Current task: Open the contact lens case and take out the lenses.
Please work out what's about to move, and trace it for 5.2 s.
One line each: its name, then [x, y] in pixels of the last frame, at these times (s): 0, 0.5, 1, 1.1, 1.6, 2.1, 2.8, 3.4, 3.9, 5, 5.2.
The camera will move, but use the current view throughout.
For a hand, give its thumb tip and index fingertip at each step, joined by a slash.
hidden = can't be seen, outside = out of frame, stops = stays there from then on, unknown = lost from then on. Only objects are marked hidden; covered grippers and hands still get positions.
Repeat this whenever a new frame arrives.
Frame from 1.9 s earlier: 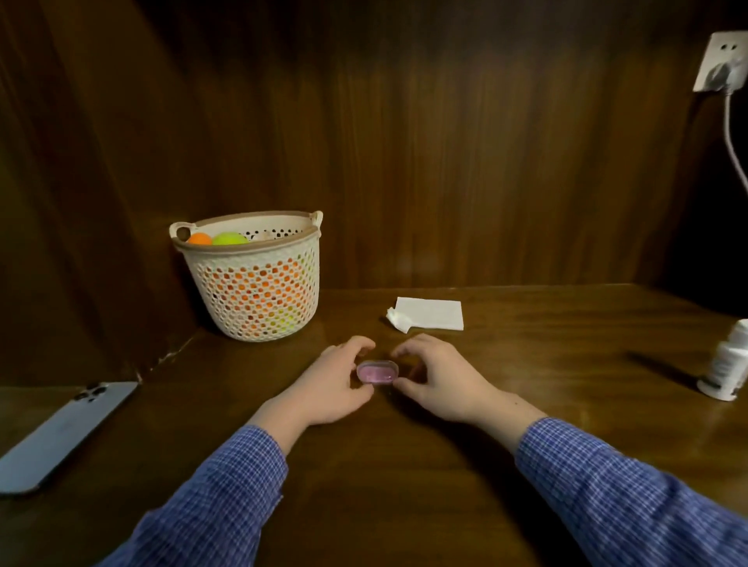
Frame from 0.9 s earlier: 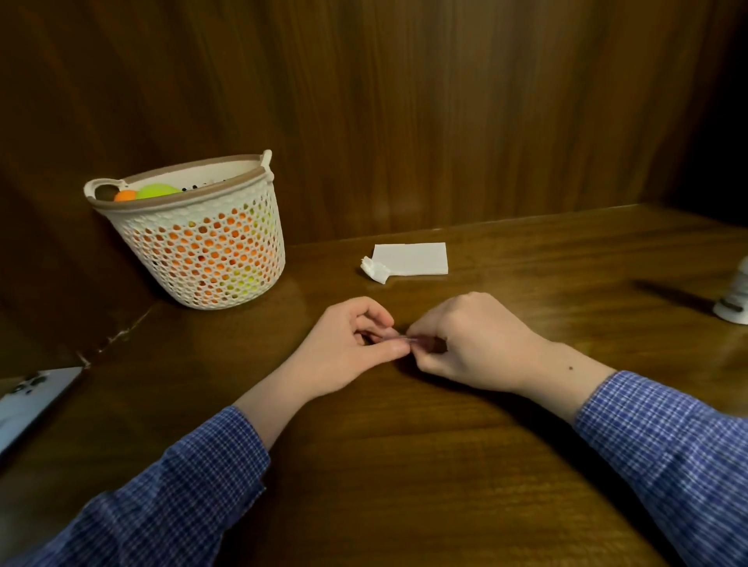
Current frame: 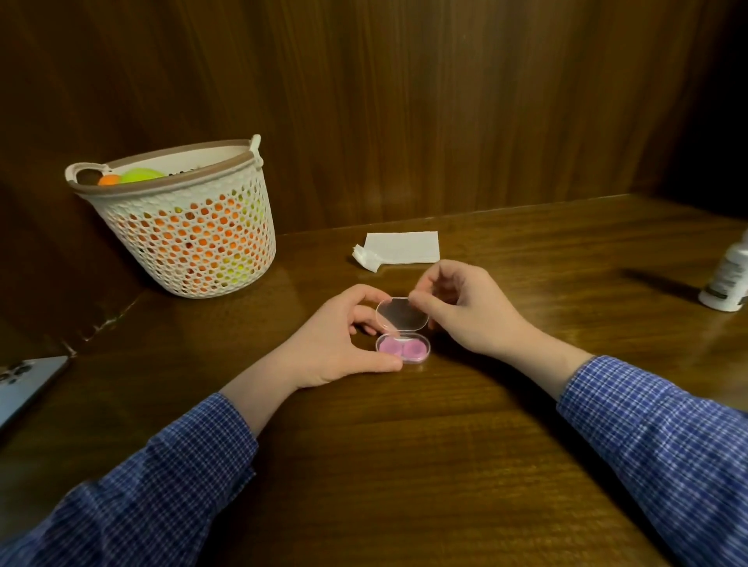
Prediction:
clear plastic hinged box: [403, 345] [396, 337] [394, 334] [393, 333] [384, 324] [377, 323] [367, 316] [342, 307] stops
clear two-well contact lens case base: [403, 351] [398, 342] [396, 338] [395, 338] [408, 323] [413, 327] [411, 330] [410, 349] [401, 353] stops
round pink lens case cap: [415, 348] [407, 339] [406, 336] [406, 335] [419, 321] [425, 324] [422, 328] [421, 343] [412, 348] [417, 352] [417, 352]
round pink lens case cap: [392, 347] [388, 339] [384, 336] [383, 336] [395, 321] [400, 325] [399, 329] [399, 349] [390, 351] [402, 355] [401, 354]
left hand: [401, 361]/[392, 301] [401, 353]/[385, 288] [401, 352]/[385, 290] [402, 351]/[387, 299] [390, 339]/[382, 311] [374, 324]/[380, 323] [366, 318]/[372, 314] [396, 337]/[398, 324] [402, 358]/[408, 348] stops
right hand: [411, 295]/[415, 297] [398, 334]/[402, 331] [397, 337]/[404, 334] [398, 337]/[407, 335] [410, 323]/[415, 317] [418, 326]/[414, 323] [417, 329]/[413, 327] [414, 343]/[413, 338] [400, 358]/[412, 349] [408, 367]/[410, 358] [406, 364]/[408, 355]

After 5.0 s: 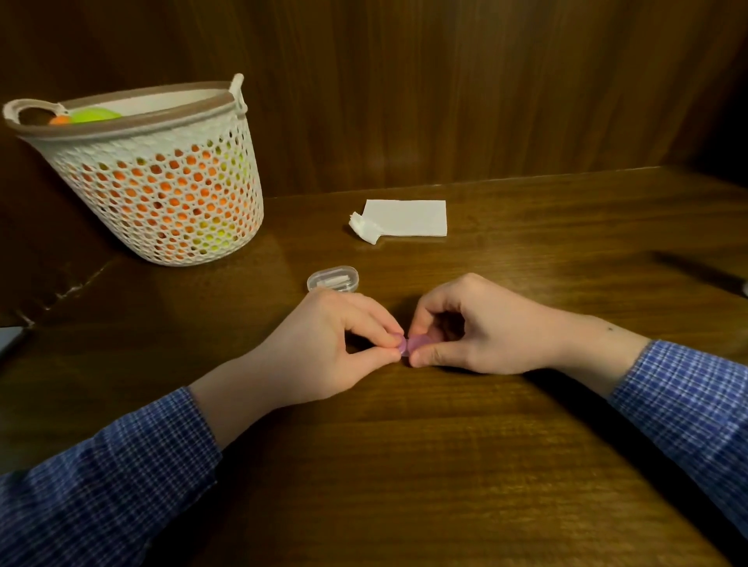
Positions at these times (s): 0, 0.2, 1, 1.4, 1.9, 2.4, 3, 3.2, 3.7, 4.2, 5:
left hand: [398, 349]/[410, 337] [400, 349]/[411, 336] [397, 350]/[407, 337] [397, 350]/[406, 337] [397, 351]/[406, 338] [399, 355]/[421, 324] [399, 356]/[426, 333] [399, 356]/[426, 333] [400, 356]/[428, 335] [400, 357]/[416, 334] [398, 355]/[398, 350]
right hand: [407, 357]/[410, 347] [405, 354]/[408, 344] [411, 350]/[399, 312] [405, 358]/[399, 306] [407, 358]/[401, 306] [414, 356]/[400, 302] [409, 357]/[398, 301] [409, 357]/[398, 299] [412, 356]/[397, 296] [414, 357]/[396, 295] [414, 356]/[397, 301]

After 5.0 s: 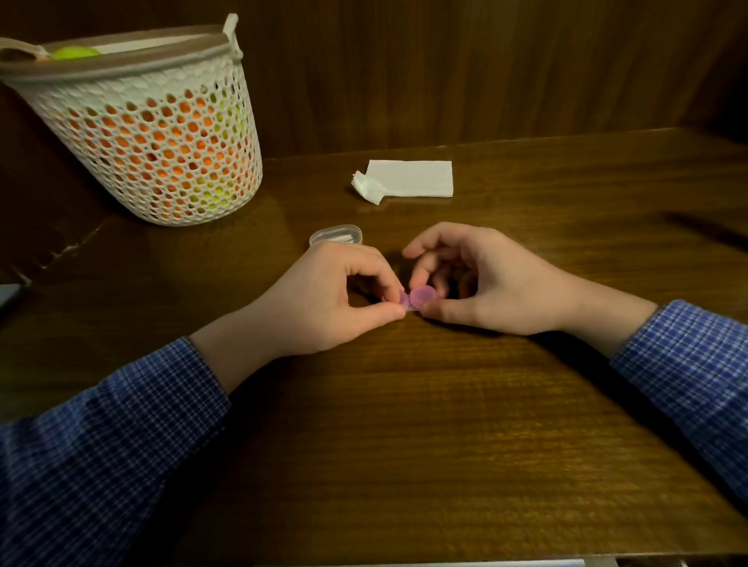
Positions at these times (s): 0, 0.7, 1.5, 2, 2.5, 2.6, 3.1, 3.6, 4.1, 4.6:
round pink lens case cap: [423, 297] [423, 295] [454, 253] [473, 239] hidden hidden hidden hidden hidden [472, 234]
round pink lens case cap: [402, 300] [402, 301] [402, 301] [403, 301] [399, 300] [396, 299] [405, 304] [418, 301] [423, 297] [422, 296]
left hand: [403, 310]/[403, 305] [403, 311]/[404, 306] [403, 312]/[403, 307] [403, 312]/[403, 307] [405, 308]/[409, 297] [406, 309]/[412, 293] [375, 306]/[408, 250] [409, 304]/[405, 231] [412, 310]/[405, 223] [412, 311]/[410, 241]
right hand: [419, 312]/[403, 256] [419, 313]/[404, 260] [449, 260]/[449, 248] [463, 243]/[469, 213] [425, 315]/[411, 251] [425, 319]/[410, 252] [426, 297]/[419, 248] [411, 305]/[409, 247] [418, 312]/[406, 253] [407, 311]/[411, 296]

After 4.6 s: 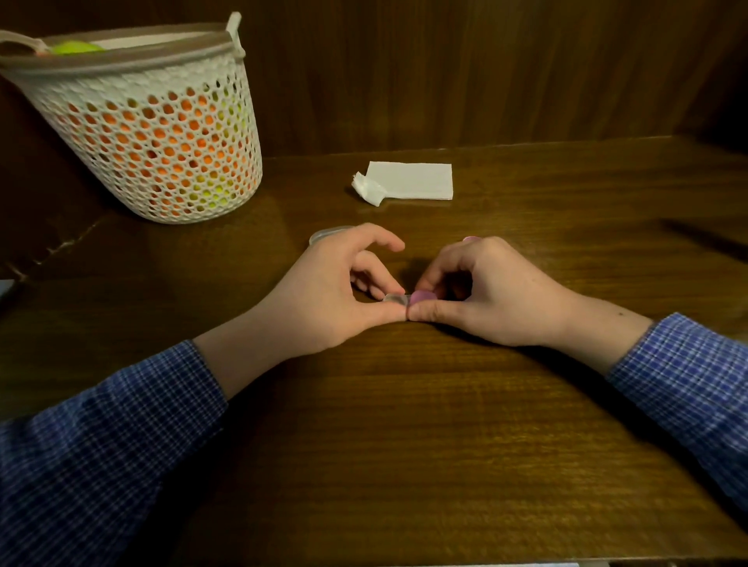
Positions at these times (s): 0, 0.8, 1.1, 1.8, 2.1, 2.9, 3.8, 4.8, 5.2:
left hand: [412, 314]/[410, 244] [410, 312]/[409, 263] [410, 314]/[408, 264] [411, 315]/[406, 269] stops
right hand: [407, 314]/[411, 299] [410, 312]/[404, 273] [417, 311]/[404, 261] [421, 310]/[401, 263] [414, 314]/[401, 262] [419, 312]/[405, 269] [423, 312]/[414, 278] [415, 317]/[408, 274] [414, 317]/[407, 272]

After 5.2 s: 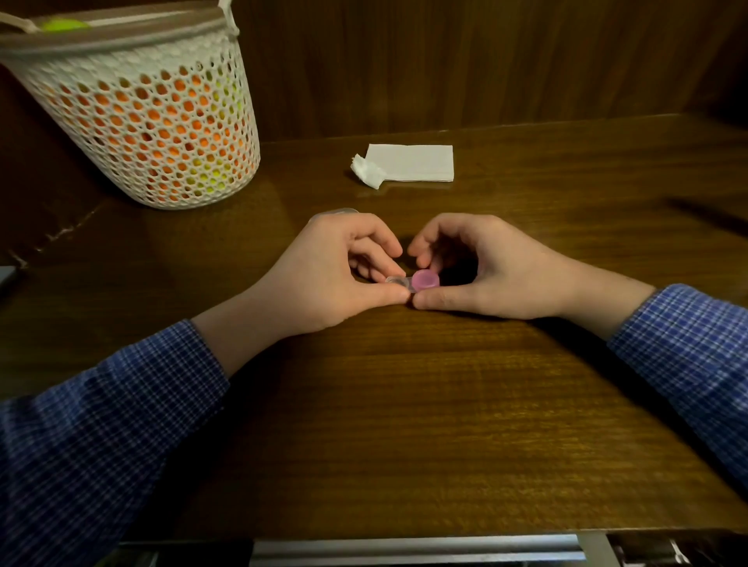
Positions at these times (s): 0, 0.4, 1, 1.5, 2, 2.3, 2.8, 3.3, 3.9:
clear two-well contact lens case base: [411, 283] [411, 282] [410, 283] [412, 284] [412, 284] [412, 284] [412, 284] [411, 284] [396, 274]
round pink lens case cap: [425, 279] [425, 279] [424, 281] [467, 188] [504, 227] [500, 227] [487, 225] hidden hidden
left hand: [410, 294]/[404, 255] [410, 294]/[404, 255] [411, 294]/[405, 254] [410, 293]/[406, 254] [411, 293]/[408, 253] [412, 293]/[409, 253] [411, 293]/[407, 252] [411, 293]/[409, 251] [390, 290]/[383, 236]
right hand: [414, 297]/[406, 252] [415, 297]/[407, 253] [417, 293]/[407, 257] [472, 190]/[457, 178] [499, 232]/[503, 214] [499, 233]/[504, 205] [484, 231]/[490, 205] [412, 305]/[404, 248] [399, 287]/[391, 216]

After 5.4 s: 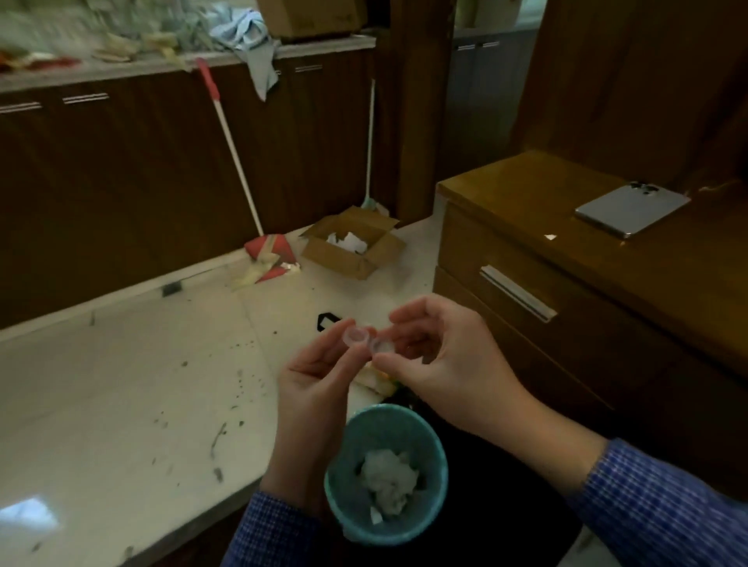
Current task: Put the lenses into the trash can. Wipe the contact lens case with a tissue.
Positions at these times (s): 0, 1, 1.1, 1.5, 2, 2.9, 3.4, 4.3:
clear two-well contact lens case base: [369, 341] [394, 412] [389, 409] [389, 342] [638, 297] outside outside outside
left hand: [364, 342]/[360, 331] [390, 417]/[401, 402] [388, 414]/[396, 400] [384, 343]/[385, 329] [637, 310]/[618, 281] outside outside outside
right hand: [367, 357]/[383, 317] [427, 397]/[414, 379] [428, 396]/[415, 379] [424, 360]/[440, 327] [648, 314]/[667, 261] outside outside outside

